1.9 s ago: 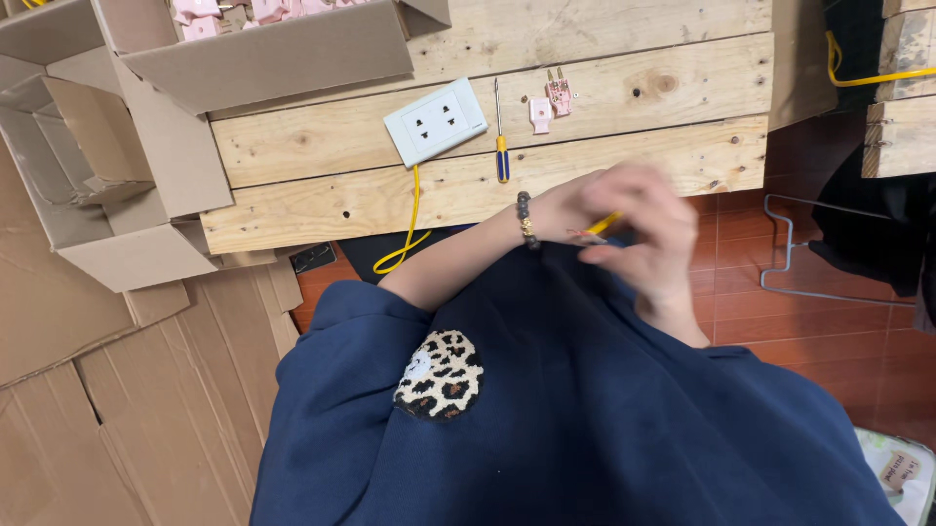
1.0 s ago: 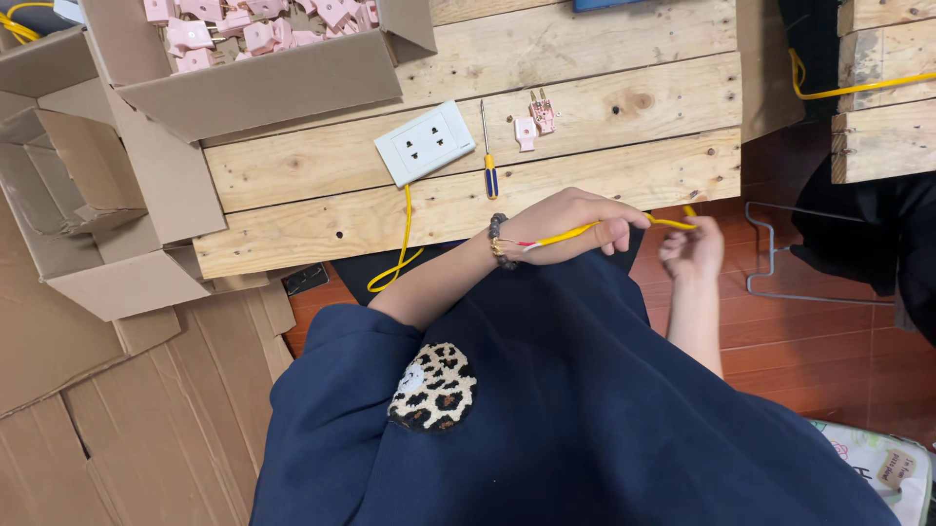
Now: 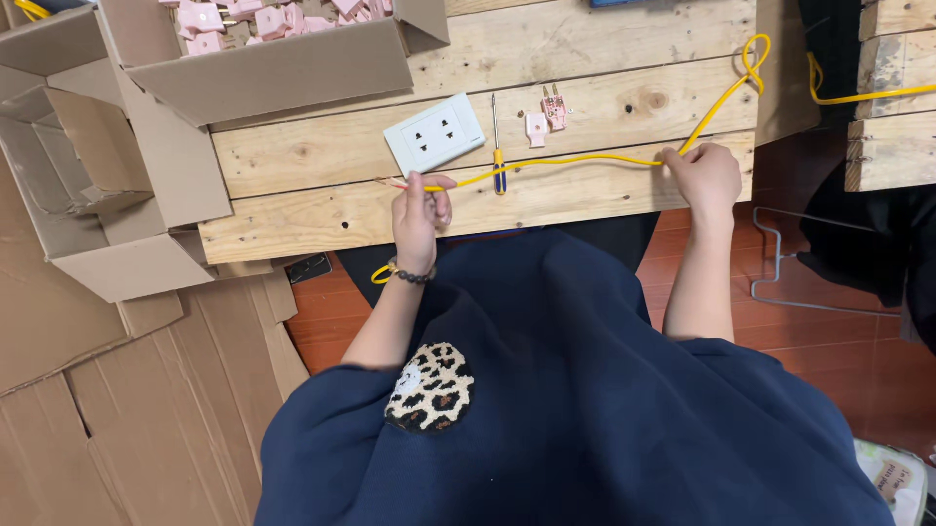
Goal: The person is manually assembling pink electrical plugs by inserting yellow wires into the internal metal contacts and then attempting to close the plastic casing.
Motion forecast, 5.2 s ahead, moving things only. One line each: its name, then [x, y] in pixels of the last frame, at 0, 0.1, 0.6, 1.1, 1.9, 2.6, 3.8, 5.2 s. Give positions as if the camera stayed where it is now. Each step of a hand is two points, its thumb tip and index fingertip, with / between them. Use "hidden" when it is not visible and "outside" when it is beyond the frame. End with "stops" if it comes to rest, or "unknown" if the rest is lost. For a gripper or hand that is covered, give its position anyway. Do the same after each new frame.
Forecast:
yellow cable: [643, 162] [636, 169] [625, 186] [663, 205] stops
pink plug casing half: [554, 113] [554, 113] [554, 113] [554, 113] [552, 117] [580, 110] [598, 135] [598, 135]
brass plug pin with screw: [546, 92] [546, 92] [546, 92] [546, 92] [544, 96] [551, 109] [546, 107] [571, 109]
brass plug pin: [556, 91] [556, 91] [556, 91] [556, 91] [551, 99] [536, 106] stops
left hand: [411, 173]/[453, 182] [425, 187]/[456, 192] [435, 199]/[465, 204] [512, 214]/[515, 208] [504, 122]/[516, 121] [509, 118]/[513, 127] [529, 111]/[539, 103] [554, 131]/[573, 117]
right hand: [663, 155]/[680, 170] [664, 158]/[685, 166] [556, 176]/[552, 158] [567, 143]/[569, 136] [547, 131]/[567, 125] [590, 113]/[595, 115] [552, 114]/[556, 111] [576, 105]/[565, 101]

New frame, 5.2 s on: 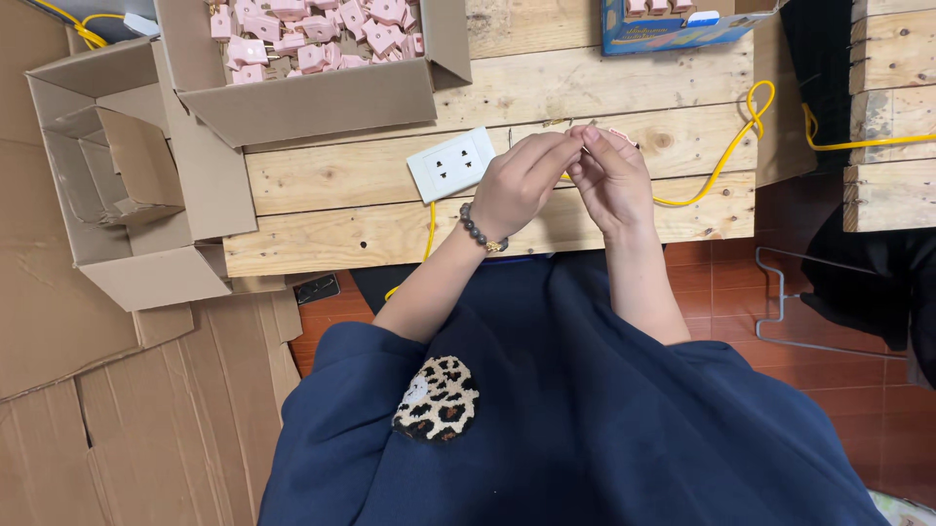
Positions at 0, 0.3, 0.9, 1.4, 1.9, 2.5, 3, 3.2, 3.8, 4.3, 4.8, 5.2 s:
brass plug pin with screw: [584, 133] [615, 128] [591, 186] [591, 184] [596, 189] [596, 191] [596, 195] [594, 202] [595, 202] [597, 199] [596, 203] [592, 213]
left hand: [569, 150]/[586, 138] [562, 164]/[563, 152] [579, 188]/[584, 182] [588, 187]/[588, 177] [590, 194]/[592, 187] [582, 196]/[591, 189] [582, 206]/[591, 196] [586, 212]/[590, 202] [585, 206]/[597, 198] [587, 204]/[595, 196] [588, 206]/[592, 200] [582, 209]/[592, 204]
right hand: [588, 132]/[578, 127] [614, 137]/[597, 134] [593, 183]/[580, 204] [592, 183]/[576, 204] [595, 188]/[580, 212] [597, 192]/[579, 210] [601, 196]/[586, 217] [596, 201]/[582, 216] [600, 199]/[589, 221] [603, 190]/[590, 218] [606, 195]/[595, 227] [601, 198]/[587, 223]

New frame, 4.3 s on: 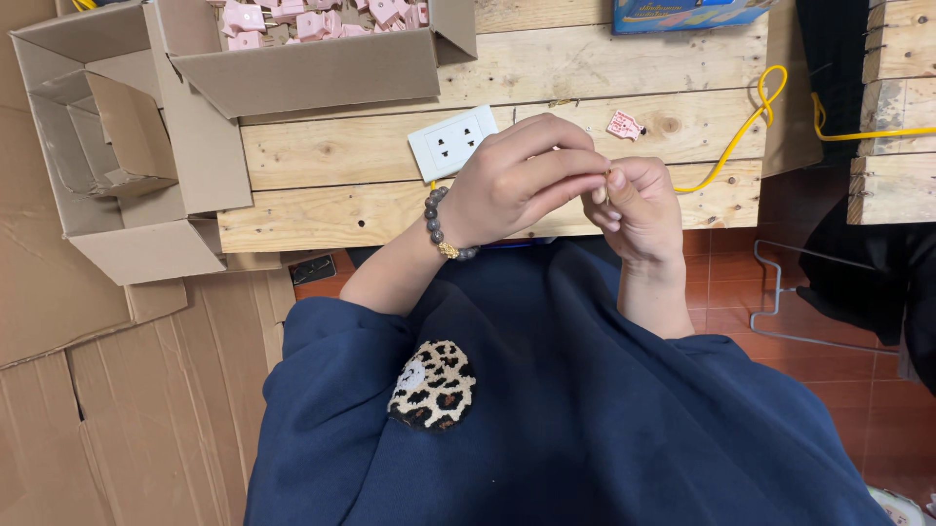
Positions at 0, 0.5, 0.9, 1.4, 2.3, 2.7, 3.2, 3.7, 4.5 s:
brass plug pin with screw: [607, 175] [605, 180] [600, 190] [594, 204] [594, 204] [584, 165] [592, 178] stops
left hand: [599, 176]/[608, 168] [599, 178]/[605, 172] [593, 181]/[604, 177] [588, 187]/[600, 182] [588, 192]/[598, 185] [580, 170]/[586, 156] [579, 184]/[596, 175] [583, 185]/[598, 179] [593, 203]/[600, 156]
right hand: [612, 168]/[597, 197] [614, 173]/[601, 207] [610, 175]/[593, 202] [602, 180]/[602, 210] [612, 178]/[588, 208] [585, 185]/[597, 169] [608, 177]/[604, 169] [604, 179]/[603, 172] [601, 181]/[606, 171]

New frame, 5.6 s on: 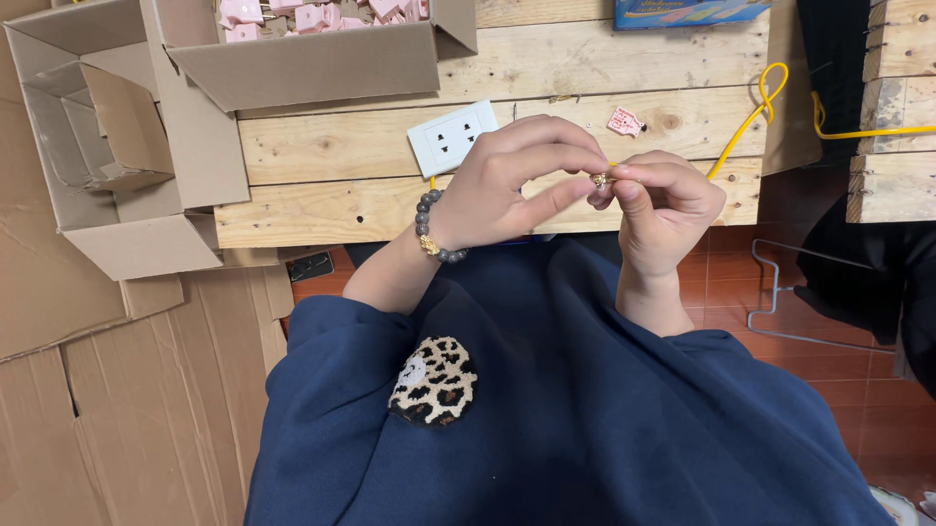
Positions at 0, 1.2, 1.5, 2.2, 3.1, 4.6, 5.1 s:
brass plug pin with screw: [601, 180] [602, 181] [605, 186] [599, 182] [595, 186] [568, 182] [553, 177]
left hand: [594, 181]/[608, 172] [599, 186]/[605, 175] [597, 186]/[611, 181] [585, 181]/[604, 154] [580, 157]/[595, 144] [566, 183]/[574, 179] [532, 167]/[541, 170]
right hand: [615, 180]/[614, 171] [611, 186]/[613, 176] [617, 187]/[616, 180] [620, 171]/[608, 167] [608, 158]/[596, 176] [574, 185]/[567, 202] [522, 146]/[509, 152]

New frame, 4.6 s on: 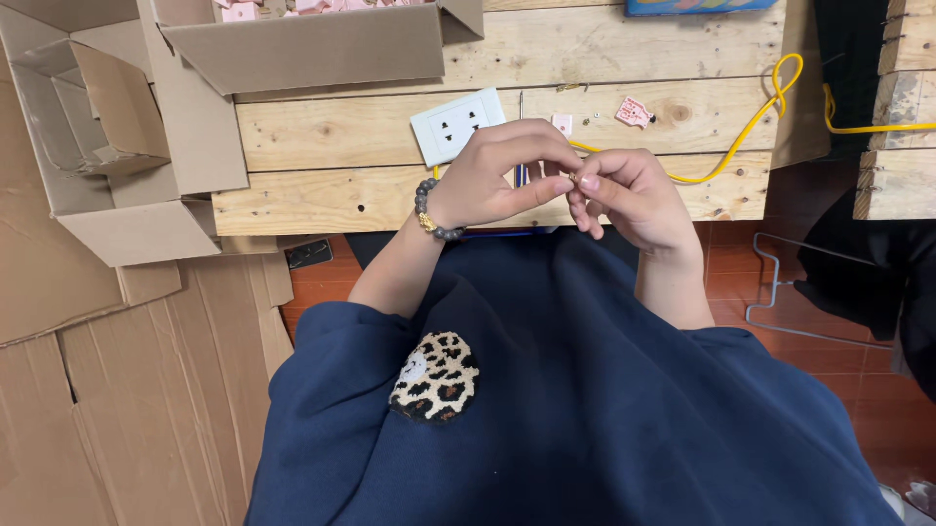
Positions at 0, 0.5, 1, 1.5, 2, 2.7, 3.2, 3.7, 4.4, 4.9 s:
yellow cable: [696, 180] [696, 180] [696, 180] [715, 170] [725, 162] [770, 135] [753, 125] [738, 131] stops
brass plug pin with screw: [575, 177] [560, 172] [543, 162] [610, 133] [635, 138] [682, 166] [656, 142] [638, 164] [637, 177] [641, 175]
left hand: [574, 179]/[582, 174] [539, 161]/[548, 164] [530, 149]/[529, 154] [486, 211]/[475, 191] [470, 181]/[471, 177] [559, 150]/[560, 139] [583, 166]/[544, 156] [602, 188]/[558, 183] [610, 197]/[564, 198] [614, 204]/[571, 201]
right hand: [580, 179]/[572, 196] [527, 137]/[513, 143] [553, 157]/[547, 144] [615, 132]/[602, 129] [640, 133]/[627, 137] [700, 159]/[686, 155] [672, 136]/[662, 136] [652, 146]/[638, 151] [649, 164]/[637, 162] [653, 165]/[639, 160]

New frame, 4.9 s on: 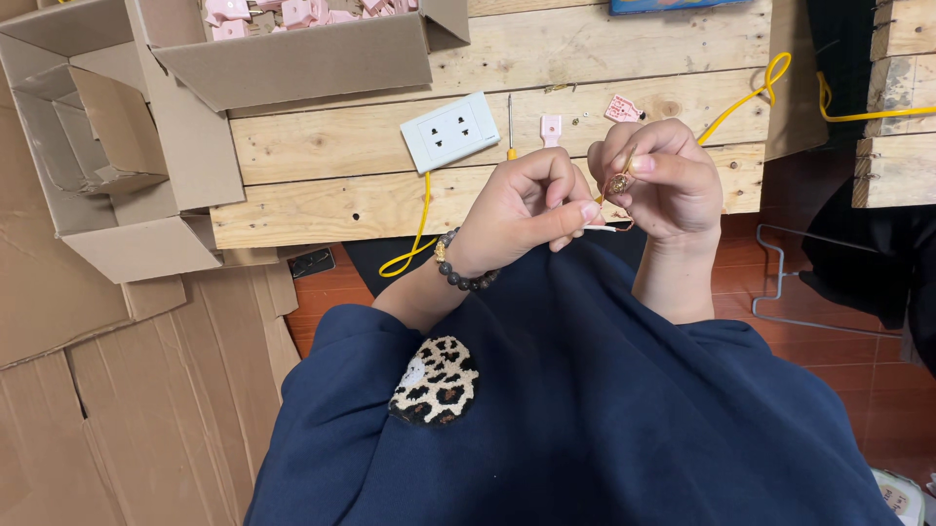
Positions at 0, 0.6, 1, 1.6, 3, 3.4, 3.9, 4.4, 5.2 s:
yellow cable: [711, 129] [713, 125] [713, 120] [709, 115] [690, 122] [690, 124] [689, 128] [698, 126] [610, 149]
brass plug pin with screw: [622, 177] [619, 181] [625, 179] [614, 155] [597, 153] [596, 156] [587, 157] [592, 129] [508, 47]
left hand: [592, 208]/[550, 207] [587, 207]/[553, 195] [587, 209]/[554, 198] [594, 210]/[592, 157] [589, 165]/[578, 149] [582, 167]/[580, 158] [572, 165]/[566, 156] [580, 179]/[573, 133] [517, 120]/[518, 97]
right hand: [633, 167]/[619, 163] [627, 175]/[613, 172] [634, 176]/[620, 172] [629, 143]/[617, 143] [613, 142]/[603, 142] [610, 140]/[598, 145] [600, 144]/[592, 139] [592, 142]/[599, 115] [600, 81]/[597, 70]

